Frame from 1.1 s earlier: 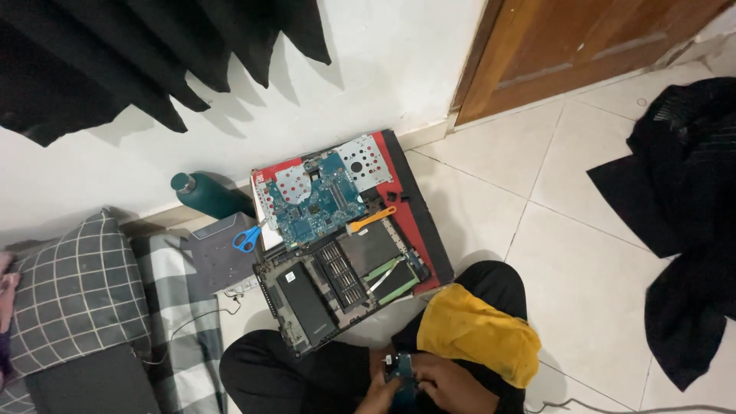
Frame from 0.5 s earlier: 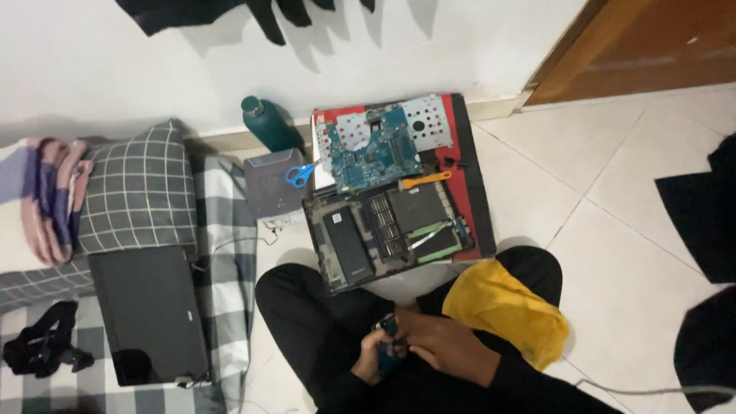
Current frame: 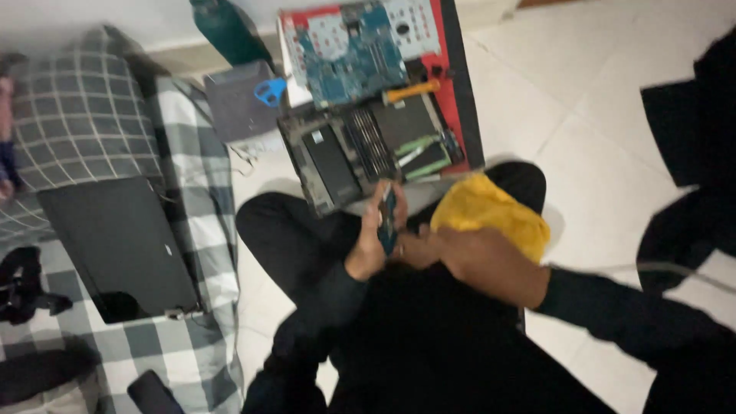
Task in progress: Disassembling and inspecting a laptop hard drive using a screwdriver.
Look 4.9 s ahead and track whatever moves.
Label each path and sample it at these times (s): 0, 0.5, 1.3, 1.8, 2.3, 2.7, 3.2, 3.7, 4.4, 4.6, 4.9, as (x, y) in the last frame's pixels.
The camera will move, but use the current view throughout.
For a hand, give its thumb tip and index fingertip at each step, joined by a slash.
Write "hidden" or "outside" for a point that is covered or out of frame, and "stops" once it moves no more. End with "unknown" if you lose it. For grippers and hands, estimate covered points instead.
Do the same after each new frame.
blue laptop hard drive: (388, 221) (405, 226) (401, 229) (408, 231) (405, 233) (403, 233) (403, 235) (399, 236) (369, 239) (375, 237) (393, 235)
black precision screwdriver: hidden (447, 250) (439, 244) (448, 247) (445, 244) (443, 245) (443, 246) (438, 246) (441, 220) (436, 229) (439, 222)
left hand: (371, 201)/(407, 208) (395, 227)/(426, 209) (393, 222)/(418, 210) (403, 230)/(424, 215) (400, 226)/(420, 216) (400, 227)/(418, 216) (402, 228)/(417, 217) (396, 232)/(414, 221) (326, 226)/(373, 213) (325, 225)/(383, 203) (342, 223)/(410, 200)
right hand: (442, 257)/(424, 247) (443, 258)/(440, 250) (452, 255)/(439, 240) (451, 258)/(448, 242) (449, 259)/(447, 243) (445, 259)/(449, 255) (449, 260)/(449, 245) (438, 260)/(446, 253) (436, 237)/(438, 223) (425, 231)/(428, 225) (413, 235)/(423, 233)

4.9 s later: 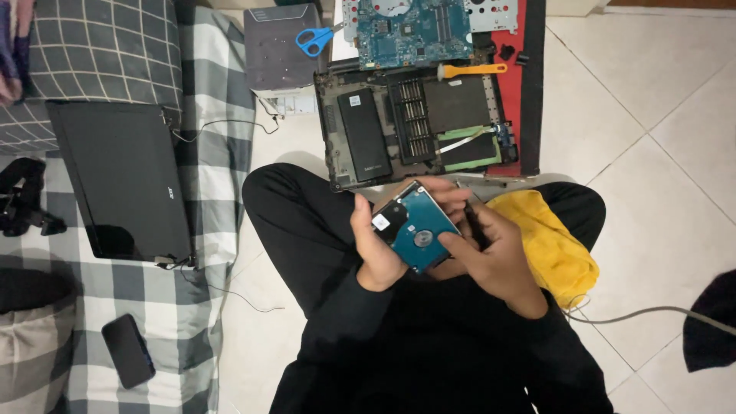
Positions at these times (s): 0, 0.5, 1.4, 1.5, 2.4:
blue laptop hard drive: (416, 227) (434, 233) (418, 263) (417, 262) (413, 258)
black precision screwdriver: (475, 223) (475, 229) (454, 256) (452, 255) (434, 250)
left hand: (359, 197)/(448, 188) (417, 201)/(420, 188) (280, 73)/(284, 70) (277, 73)/(285, 73) (347, 134)/(351, 137)
right hand: (439, 233)/(452, 233) (455, 237)/(454, 246) (435, 265)/(437, 268) (435, 265)/(436, 268) (424, 263)/(425, 244)

